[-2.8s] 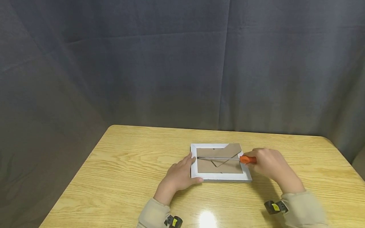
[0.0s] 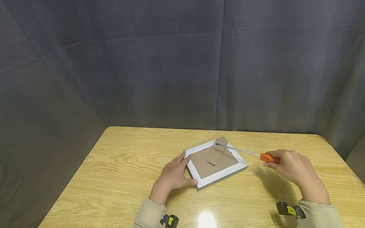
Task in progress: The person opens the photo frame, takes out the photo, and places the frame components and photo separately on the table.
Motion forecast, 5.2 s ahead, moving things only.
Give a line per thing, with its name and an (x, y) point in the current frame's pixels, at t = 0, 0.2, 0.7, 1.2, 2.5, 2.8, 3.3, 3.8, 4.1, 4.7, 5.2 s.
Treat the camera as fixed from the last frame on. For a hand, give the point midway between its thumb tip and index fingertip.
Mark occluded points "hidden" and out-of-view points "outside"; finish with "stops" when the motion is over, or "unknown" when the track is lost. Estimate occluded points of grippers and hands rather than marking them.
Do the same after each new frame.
orange-handled screwdriver: (262, 156) (262, 156) (261, 156) (262, 157) (262, 157) (262, 157) (261, 157) (261, 157) (261, 157) (256, 159) (249, 162)
left hand: (194, 165) (193, 165) (195, 168) (199, 170) (199, 167) (201, 168) (205, 173) (205, 174) (205, 173) (202, 167) (202, 168)
right hand: (260, 159) (261, 159) (260, 159) (260, 159) (260, 160) (260, 159) (260, 159) (260, 159) (260, 159) (255, 160) (249, 163)

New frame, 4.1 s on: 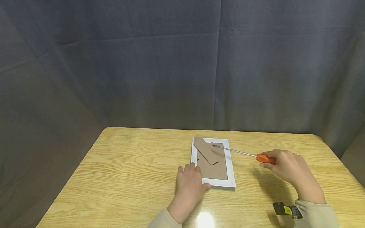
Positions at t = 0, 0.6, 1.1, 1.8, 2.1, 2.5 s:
orange-handled screwdriver: (258, 157) (253, 159) (246, 162) (243, 164) stops
right hand: (257, 159) (252, 160) (246, 162) (243, 165) stops

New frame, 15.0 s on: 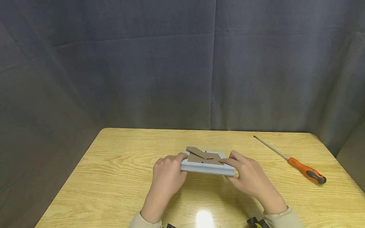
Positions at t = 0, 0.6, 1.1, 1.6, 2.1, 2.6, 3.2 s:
left hand: (185, 160) (193, 158) (195, 159) (195, 156) (194, 149) (195, 145) (192, 148)
right hand: (222, 165) (225, 163) (223, 158) (221, 157) (220, 155) (221, 146) (218, 148)

